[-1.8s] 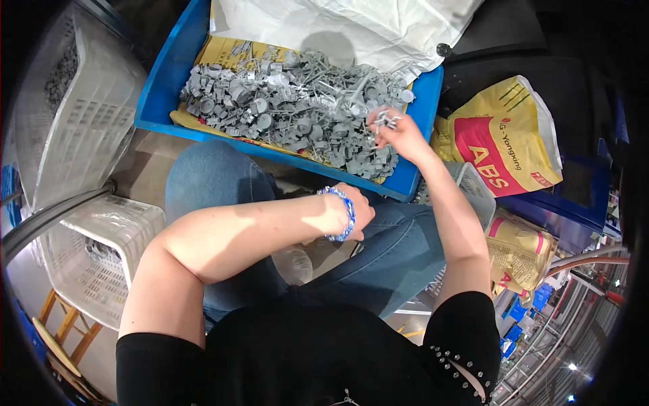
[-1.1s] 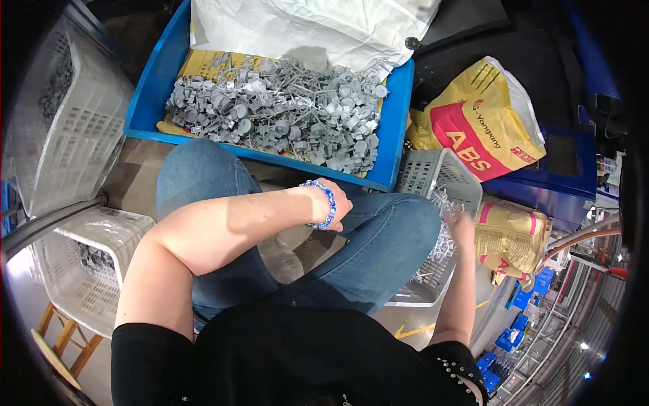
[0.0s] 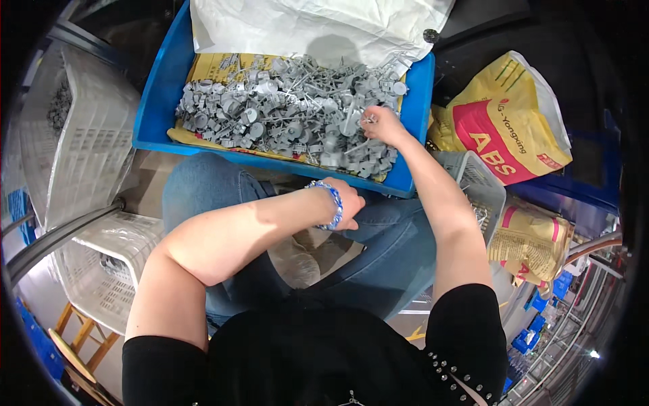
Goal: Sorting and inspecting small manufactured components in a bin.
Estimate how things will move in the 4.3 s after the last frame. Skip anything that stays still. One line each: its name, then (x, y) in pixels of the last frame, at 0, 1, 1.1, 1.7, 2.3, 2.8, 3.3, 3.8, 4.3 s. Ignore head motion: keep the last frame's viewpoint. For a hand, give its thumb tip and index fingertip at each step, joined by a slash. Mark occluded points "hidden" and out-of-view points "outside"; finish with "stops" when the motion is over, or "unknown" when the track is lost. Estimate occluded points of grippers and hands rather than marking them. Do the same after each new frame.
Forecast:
large tangle of grey plastic sprues: (309, 83) (309, 83) (309, 83) (309, 83) (309, 83) (308, 79) (311, 83) (344, 94) (419, 125)
left hand: (351, 228)/(354, 207) (350, 232)/(352, 212) (351, 232)/(352, 212) (354, 234)/(356, 214) (351, 239)/(357, 225) (355, 241)/(359, 221) (353, 235)/(355, 220) (351, 207)/(346, 189) (348, 189)/(342, 171)
right hand: (363, 127)/(362, 121) (435, 153)/(441, 134) (406, 126)/(409, 106) (370, 95)/(369, 90) (327, 103)/(326, 78) (319, 100)/(322, 76) (326, 100)/(322, 92) (355, 112)/(348, 95) (412, 122)/(412, 91)

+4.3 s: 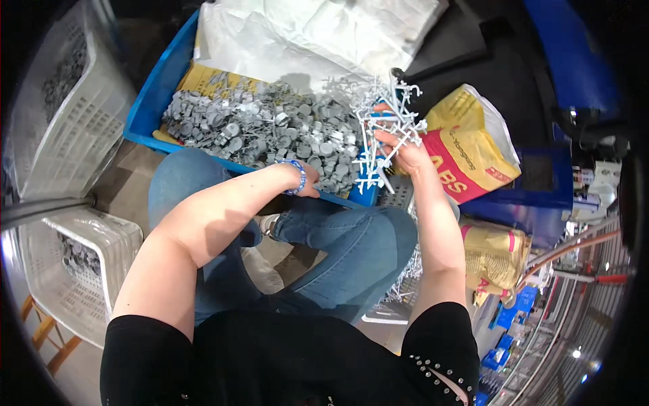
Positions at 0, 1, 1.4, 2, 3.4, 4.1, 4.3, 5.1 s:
cluster of grey plastic sprues: hidden hidden hidden (267, 125) (364, 95) (428, 150) (419, 157) (413, 140)
left hand: (318, 197)/(312, 183) (307, 200)/(306, 184) (313, 240)/(309, 228) (326, 233)/(330, 227) (319, 194)/(315, 180) (316, 184)/(314, 170) (314, 180)/(311, 165) (320, 89)/(321, 83)
right hand: (377, 136)/(378, 113) (431, 172)/(431, 160) (269, 144)/(269, 123) (258, 151)/(266, 131) (352, 97)/(367, 85) (436, 141)/(429, 126) (419, 151)/(424, 130) (417, 144)/(424, 128)

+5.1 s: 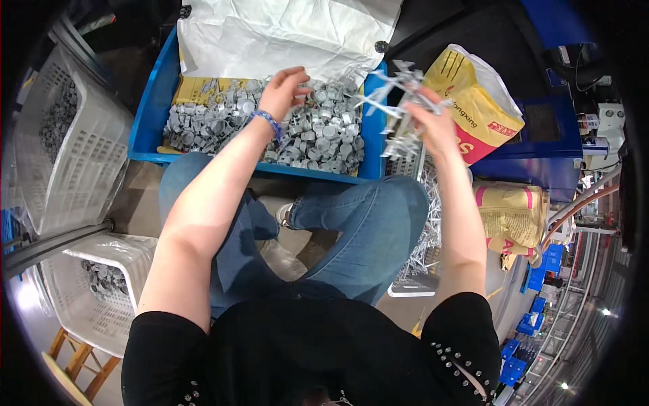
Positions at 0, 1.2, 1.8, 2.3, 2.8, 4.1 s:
handful of grey plastic sprues: hidden (352, 79) (354, 85) (348, 107) (336, 94) hidden
left hand: (301, 75)/(303, 70) (329, 190)/(337, 165) (326, 174)/(331, 151) (322, 176)/(325, 155) (310, 173)/(310, 156) (321, 207)/(319, 192)
right hand: (408, 110)/(412, 93) (356, 91)/(353, 81) (342, 92)/(338, 87) (344, 113)/(337, 109) (330, 86)/(326, 81) (363, 134)/(365, 125)

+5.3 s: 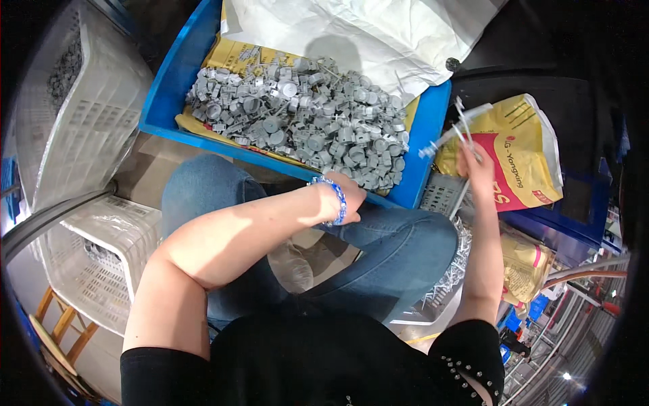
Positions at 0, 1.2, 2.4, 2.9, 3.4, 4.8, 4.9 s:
bundle of grey plastic sprues: hidden hidden (367, 148) (363, 137) (369, 135) (360, 106) (355, 108)
left hand: (354, 221)/(353, 201) (350, 234)/(353, 213) (368, 147)/(377, 154) (361, 133)/(371, 133) (364, 136)/(373, 133) (362, 103)/(371, 115) (364, 104)/(371, 114)
right hand: (466, 148)/(461, 148) (379, 126)/(381, 125) (342, 118)/(346, 114) (391, 118)/(395, 119) (382, 112)/(381, 114) (313, 103)/(312, 105) (283, 123)/(285, 121)

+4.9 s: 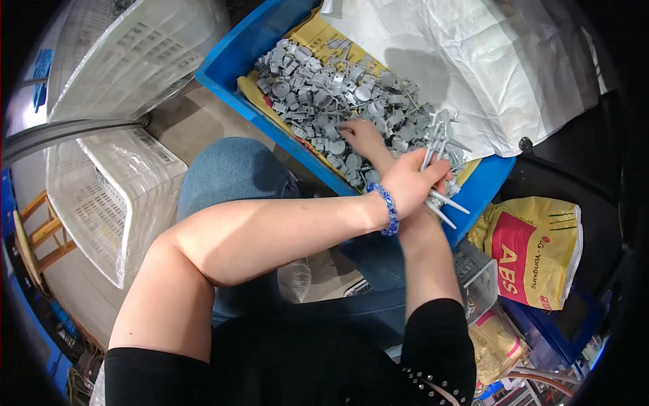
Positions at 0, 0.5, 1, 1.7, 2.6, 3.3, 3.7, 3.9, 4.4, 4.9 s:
bundle of grey plastic sprues: (437, 162) (439, 164) (427, 163) (424, 170) (415, 82) (414, 94) (418, 121) (404, 85) (413, 90) (407, 89)
left hand: (447, 163)/(449, 176) (454, 167)/(456, 176) (440, 171)/(443, 169) (454, 189)/(447, 194) (439, 106)/(432, 101) (441, 110)/(435, 116) (437, 136)/(423, 134) (424, 99)/(423, 103) (430, 104)/(431, 106) (428, 106)/(423, 116)
right hand: (347, 131)/(349, 129) (391, 123)/(390, 118) (475, 149)/(461, 155) (408, 151)/(406, 147) (398, 160)/(397, 157) (428, 177)/(431, 174) (467, 142)/(467, 139) (446, 116)/(440, 115) (397, 149)/(397, 144) (471, 168)/(466, 171)

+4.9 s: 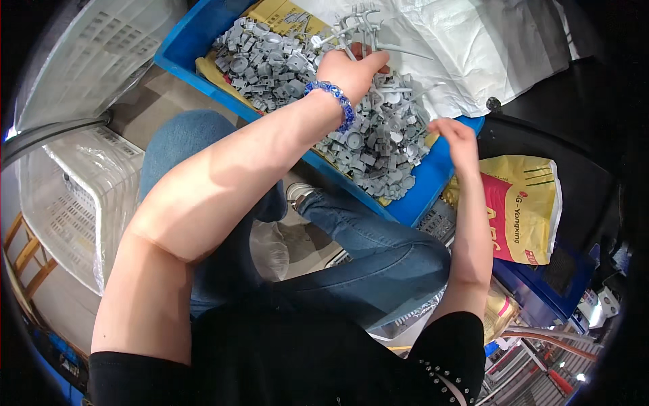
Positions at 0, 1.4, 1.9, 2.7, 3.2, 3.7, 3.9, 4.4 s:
bundle of grey plastic sprues: (363, 46) (405, 212) (488, 271) hidden hidden hidden hidden hidden
left hand: (386, 59)/(382, 71) (449, 225)/(401, 183) (471, 189)/(459, 164) (410, 136)/(418, 118) (389, 103)/(399, 84) (389, 107)/(402, 95) (402, 164)/(431, 149) (403, 265)/(453, 259)
right hand: (439, 123)/(434, 127) (423, 213)/(423, 186) (487, 281)/(483, 268) (368, 208)/(379, 207) (349, 180)/(363, 180) (321, 162)/(331, 152) (313, 163)/(315, 148) (315, 110)/(316, 101)

